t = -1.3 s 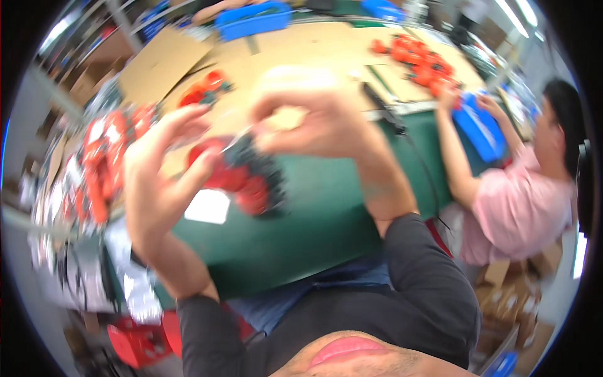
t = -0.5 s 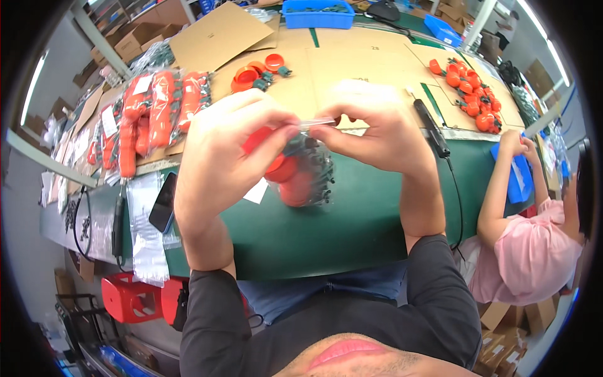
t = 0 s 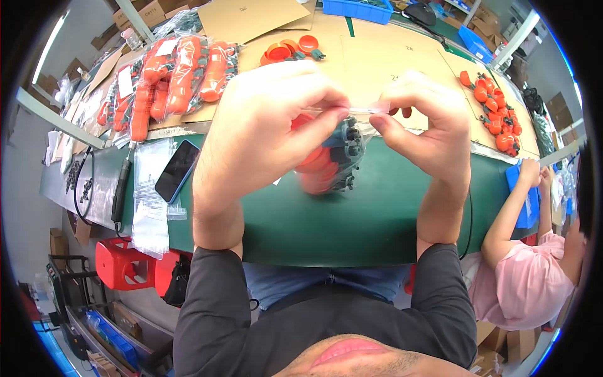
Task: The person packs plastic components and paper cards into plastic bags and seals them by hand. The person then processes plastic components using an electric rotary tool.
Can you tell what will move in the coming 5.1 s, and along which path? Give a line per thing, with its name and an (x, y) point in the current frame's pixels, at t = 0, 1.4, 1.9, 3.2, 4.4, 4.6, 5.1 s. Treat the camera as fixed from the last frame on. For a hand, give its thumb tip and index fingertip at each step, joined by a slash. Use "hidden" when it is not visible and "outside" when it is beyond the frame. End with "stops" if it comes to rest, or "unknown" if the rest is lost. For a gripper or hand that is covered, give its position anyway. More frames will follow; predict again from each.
clear bag of orange cups: (328, 153) (347, 156) (344, 157) (349, 165) (344, 164) (347, 163) (349, 167)
left hand: (326, 111)/(330, 100) (326, 115)/(329, 105) (326, 116)/(329, 103) (315, 104)/(313, 99) (316, 105)/(317, 100) (305, 98)/(305, 93) (305, 102)/(302, 96)
right hand: (374, 116)/(380, 109) (358, 121)/(364, 113) (356, 122)/(363, 116) (350, 120)/(362, 117) (344, 120)/(356, 110) (351, 120)/(358, 111) (354, 122)/(362, 120)

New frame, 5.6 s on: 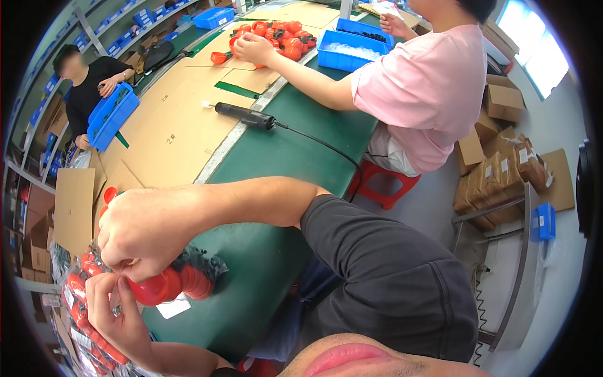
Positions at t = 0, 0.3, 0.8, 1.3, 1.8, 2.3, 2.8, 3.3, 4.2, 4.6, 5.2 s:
clear bag of orange cups: (174, 279) (170, 279) (163, 281) (161, 281) (138, 260) (135, 265) (95, 210) (57, 296) hidden hidden hidden
left hand: (121, 281)/(118, 279) (128, 278)/(123, 275) (131, 275)/(125, 275) (124, 269)/(118, 272) (96, 259)/(102, 258) (77, 245)/(88, 242) (102, 231)/(71, 221) (68, 306)/(55, 309) (184, 356)/(163, 357) (186, 366)/(166, 368) (184, 348)/(164, 351)
right hand: (133, 273)/(137, 261) (139, 266)/(137, 251) (140, 258)/(140, 248) (141, 242)/(141, 232) (126, 202)/(135, 186) (111, 200)/(103, 196) (115, 211)/(108, 193) (108, 211)/(91, 183) (184, 241)/(170, 227) (272, 192)/(264, 179) (267, 189)/(259, 174)

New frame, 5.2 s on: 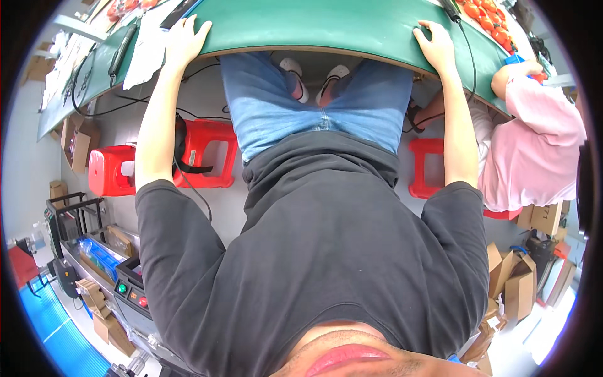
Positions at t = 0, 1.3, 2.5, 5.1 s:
left hand: (208, 25)/(191, 14) (446, 16)/(457, 19) outside outside
right hand: (416, 28)/(420, 21) (421, 41)/(427, 34) unknown

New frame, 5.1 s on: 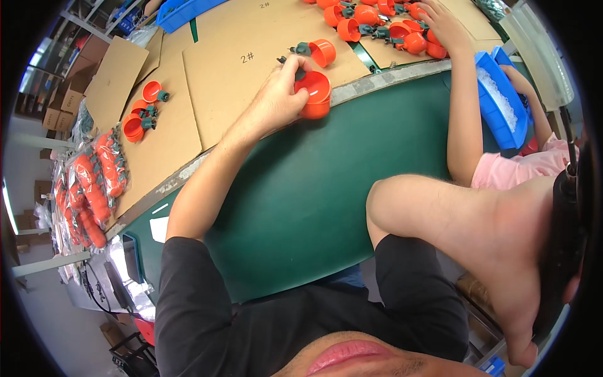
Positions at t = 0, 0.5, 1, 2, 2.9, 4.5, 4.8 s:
black electric rotary tool: hidden hidden (561, 251) (541, 268) (535, 250) (535, 243) hidden
bunch of orange cups with gray valves: (312, 94) (319, 118) (312, 118) (331, 107) (261, 174) (253, 191) (245, 182)
left hand: (301, 90)/(306, 67) (312, 112)/(289, 73) (308, 58)/(319, 38) (317, 126)/(341, 145) (257, 193)/(300, 180) (272, 210)/(290, 210) (228, 189)/(252, 167)

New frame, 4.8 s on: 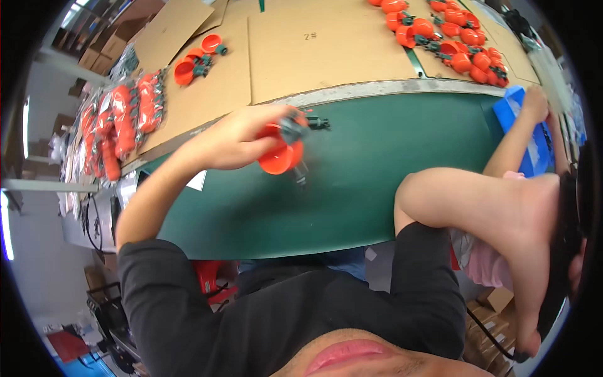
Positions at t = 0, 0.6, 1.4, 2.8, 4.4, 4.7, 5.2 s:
black electric rotary tool: hidden hidden (443, 20) (427, 21) (463, 83) (457, 93) (434, 122)
bunch of orange cups with gray valves: (283, 144) (293, 134) (258, 130) (240, 128) (269, 110) (273, 109) (259, 117)
left hand: (269, 142)/(295, 128) (276, 133)/(289, 112) (250, 131)/(241, 89) (213, 146)/(234, 82) (241, 99)/(265, 87) (247, 102)/(273, 91) (244, 108)/(267, 102)

